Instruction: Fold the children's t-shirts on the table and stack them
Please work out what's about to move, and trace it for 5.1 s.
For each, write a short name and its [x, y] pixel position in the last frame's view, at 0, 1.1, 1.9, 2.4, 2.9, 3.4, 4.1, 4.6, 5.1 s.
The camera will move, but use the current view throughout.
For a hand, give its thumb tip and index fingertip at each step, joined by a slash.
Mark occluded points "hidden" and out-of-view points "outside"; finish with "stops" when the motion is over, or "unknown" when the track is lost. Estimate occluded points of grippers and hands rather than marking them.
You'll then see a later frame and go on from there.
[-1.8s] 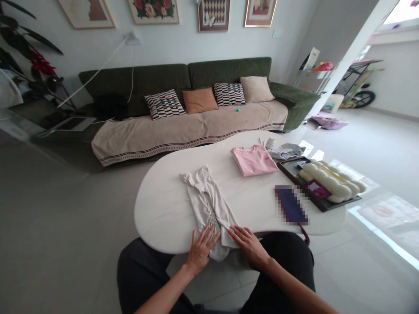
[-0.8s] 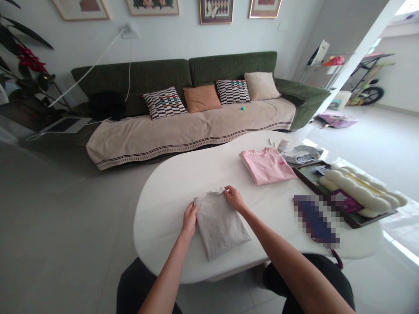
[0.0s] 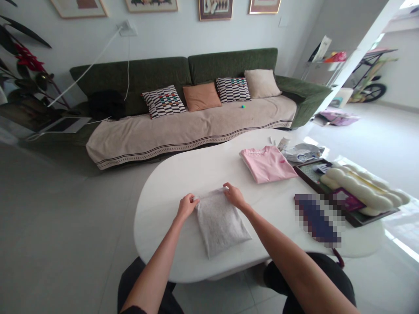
light grey t-shirt with blue print: [221, 222] [225, 229] [223, 232] [236, 230] [249, 201] [270, 159] [269, 160] [269, 161] [245, 164]
stack of folded pink and white t-shirts: [268, 164] [268, 164] [268, 164] [268, 164] [268, 164] [268, 164] [268, 164] [274, 169] [242, 170]
left hand: [198, 201]/[196, 200] [220, 225]/[218, 211] [200, 257]/[216, 263] [223, 246]/[218, 235] [232, 201]/[233, 196] [265, 169]/[258, 164] [264, 178]/[262, 170] [275, 181]/[266, 172] unknown
right hand: [227, 191]/[224, 185] [222, 266]/[216, 230] [227, 221]/[220, 219] [264, 239]/[260, 239] [268, 197]/[267, 196] [290, 166]/[290, 162] [284, 172]/[285, 166] [282, 169]/[284, 172] [239, 172]/[242, 167]

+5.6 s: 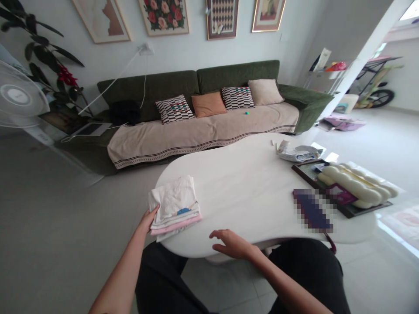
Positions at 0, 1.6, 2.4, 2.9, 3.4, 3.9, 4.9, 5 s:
stack of folded pink and white t-shirts: [175, 220] [176, 208] stops
white t-shirt with cartoon print: [174, 199] [240, 140] [241, 194] [245, 199] [245, 199] [245, 198] stops
right hand: [215, 249]/[209, 239] [283, 119]/[284, 117] [296, 212]/[288, 206] [286, 199]/[282, 200] [276, 170]/[276, 170] [266, 165]/[265, 164] [258, 177]/[260, 170] [258, 179]/[260, 172]

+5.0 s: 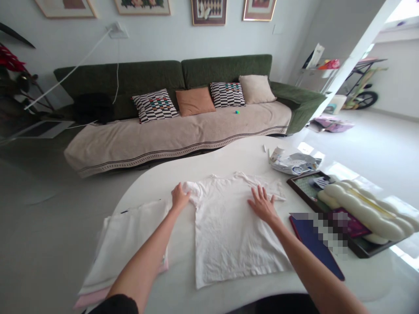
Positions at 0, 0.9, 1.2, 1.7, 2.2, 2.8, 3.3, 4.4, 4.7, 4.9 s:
white t-shirt with cartoon print: [232, 224] [238, 224] [238, 225] [237, 226] [235, 229] [233, 235] [240, 232] [246, 235] [236, 240] [229, 245]
left hand: [191, 193]/[186, 184] [191, 201]/[187, 198] [180, 200]/[177, 191] [210, 213]/[208, 198] [186, 197]/[184, 191] [176, 200]/[174, 200] [188, 185]/[188, 182] [231, 213]/[228, 200] [224, 221]/[221, 205] [217, 219]/[216, 206]
right hand: [248, 201]/[250, 191] [222, 248]/[223, 226] [223, 247]/[223, 226] [202, 299]/[200, 262] outside/[197, 295] outside [239, 293]/[241, 302] [240, 290]/[230, 268] outside/[206, 290] [237, 313]/[231, 283]

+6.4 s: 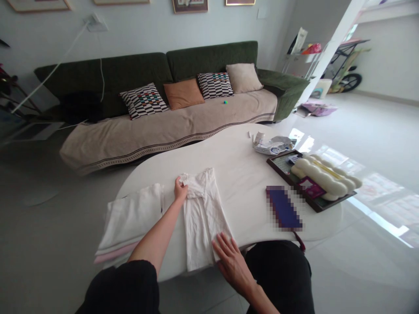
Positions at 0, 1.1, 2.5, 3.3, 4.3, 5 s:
white t-shirt with cartoon print: [204, 218] [203, 216] [204, 228] [204, 215] [202, 214] [201, 221]
right hand: [224, 264]/[212, 244] [213, 234]/[211, 216] [242, 273]/[220, 262] [219, 195]/[217, 193] [205, 205]/[203, 194] [206, 228]/[206, 213]

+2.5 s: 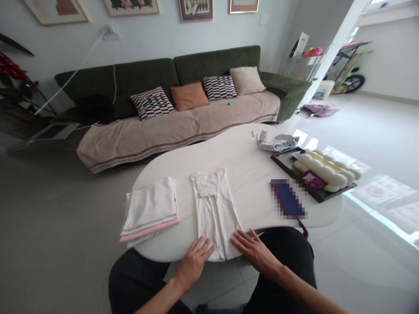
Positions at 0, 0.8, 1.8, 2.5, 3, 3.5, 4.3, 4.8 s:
white t-shirt with cartoon print: [215, 213] [213, 203] [212, 203] [212, 208] [215, 213] [215, 221] [230, 210] [226, 207]
left hand: [201, 259]/[218, 247] [197, 190]/[199, 187] [211, 198]/[209, 186] [213, 218]/[213, 204] [201, 227]/[201, 218] [200, 232]/[200, 233] [226, 209]/[224, 195] [218, 210]/[222, 199]
right hand: [250, 251]/[231, 241] [227, 186]/[225, 185] [214, 195]/[213, 185] [216, 214]/[216, 201] [215, 242]/[207, 224] [216, 242]/[206, 232] [248, 221]/[248, 216] [221, 211]/[223, 199]

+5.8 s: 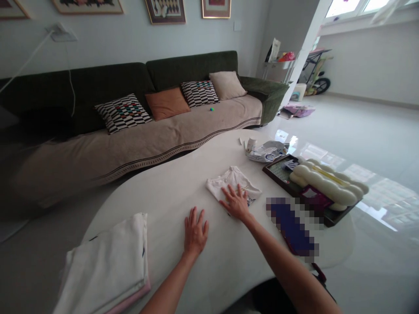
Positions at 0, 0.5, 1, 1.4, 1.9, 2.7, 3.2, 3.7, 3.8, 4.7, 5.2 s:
white t-shirt with cartoon print: [234, 189] [244, 174] stops
white jersey with navy number 7: [108, 263] [108, 263] [108, 263] [104, 267] [113, 254] [214, 238] [208, 273] [170, 177] [163, 168] [206, 238] [210, 234]
left hand: [205, 223]/[204, 211] [205, 223]/[204, 212] [205, 224]/[204, 212] [137, 241]/[136, 228] [98, 247]/[101, 248] [203, 267]/[203, 247] [165, 293]/[169, 280] [45, 143]/[52, 148] [15, 188]/[24, 170] [180, 250]/[183, 241] [190, 228]/[185, 213]
right hand: [221, 202]/[223, 189] [233, 181]/[235, 172] [220, 265]/[217, 243] [219, 280]/[217, 250] [219, 284]/[217, 252] [235, 273]/[231, 265] [247, 309]/[251, 304] [244, 116]/[242, 116] [258, 143]/[257, 138] [262, 233]/[260, 234] [234, 183]/[233, 181]

